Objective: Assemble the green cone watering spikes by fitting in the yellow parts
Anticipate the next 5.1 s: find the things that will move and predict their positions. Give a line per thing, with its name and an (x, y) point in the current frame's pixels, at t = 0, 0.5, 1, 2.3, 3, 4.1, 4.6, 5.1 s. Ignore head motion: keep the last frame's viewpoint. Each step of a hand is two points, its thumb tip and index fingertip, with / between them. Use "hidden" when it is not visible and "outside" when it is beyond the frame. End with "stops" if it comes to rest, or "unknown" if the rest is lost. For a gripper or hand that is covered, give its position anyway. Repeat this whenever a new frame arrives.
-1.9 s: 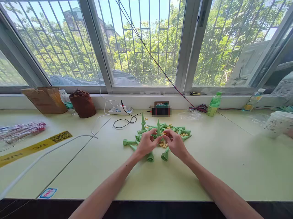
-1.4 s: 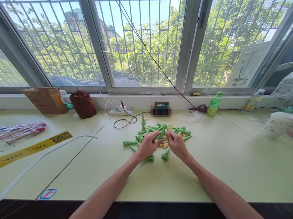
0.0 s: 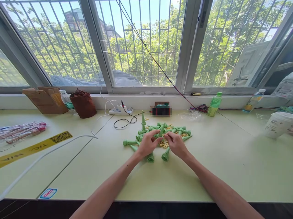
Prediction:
left hand: (163, 138)/(161, 133) (163, 137)/(161, 134) (162, 134)/(160, 134) (162, 136)/(160, 134) (162, 136)/(160, 139) (162, 134)/(160, 130) stops
right hand: (165, 134)/(167, 142) (165, 133)/(166, 140) (164, 135)/(163, 133) (164, 135)/(163, 132) (164, 136)/(164, 140) (168, 130)/(167, 136) stops

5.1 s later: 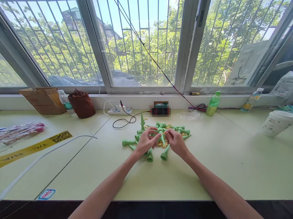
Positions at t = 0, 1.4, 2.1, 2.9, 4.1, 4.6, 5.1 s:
left hand: (161, 134)/(158, 131) (157, 130)/(156, 133) (158, 131)/(159, 145) (162, 136)/(159, 143) (162, 140)/(160, 141) (162, 140)/(163, 140) (160, 138)/(164, 135)

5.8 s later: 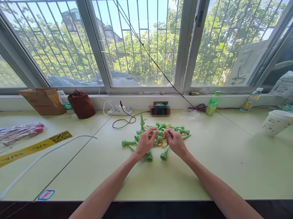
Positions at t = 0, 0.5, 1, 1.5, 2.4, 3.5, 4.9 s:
left hand: (158, 131)/(158, 131) (159, 132)/(159, 131) (161, 135)/(160, 131) (163, 139)/(161, 131) (161, 139)/(162, 131) (157, 130)/(159, 146) (161, 136)/(161, 138)

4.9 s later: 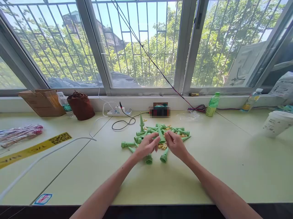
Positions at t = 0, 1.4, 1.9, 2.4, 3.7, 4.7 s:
left hand: (161, 137)/(161, 140) (157, 132)/(157, 135) (160, 134)/(159, 135) (160, 135)/(159, 135) (162, 139)/(160, 134) (162, 139)/(160, 133)

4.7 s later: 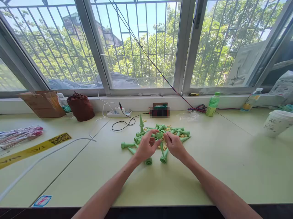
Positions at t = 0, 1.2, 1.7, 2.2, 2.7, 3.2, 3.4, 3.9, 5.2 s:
green cone watering spike with yellow valve: (161, 139) (163, 132) (159, 137) (160, 140) (160, 135) (162, 138) (163, 135) (161, 141) (161, 140)
left hand: (162, 140)/(160, 133) (156, 133)/(156, 140) (157, 132)/(160, 149) (160, 136)/(158, 147) (165, 145)/(165, 142) (161, 141)/(165, 134) (160, 136)/(159, 131) (162, 138)/(161, 136) (163, 141)/(163, 132)

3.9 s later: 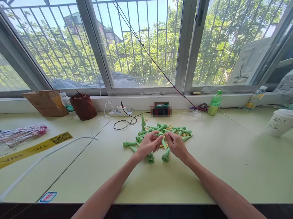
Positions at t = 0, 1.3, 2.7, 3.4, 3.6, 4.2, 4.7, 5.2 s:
right hand: (165, 134)/(170, 142) (165, 132)/(168, 142) (161, 137)/(166, 142) (161, 137)/(165, 142) (164, 135)/(164, 140) (163, 136)/(164, 137) (163, 138)/(161, 137) (162, 138)/(164, 140)

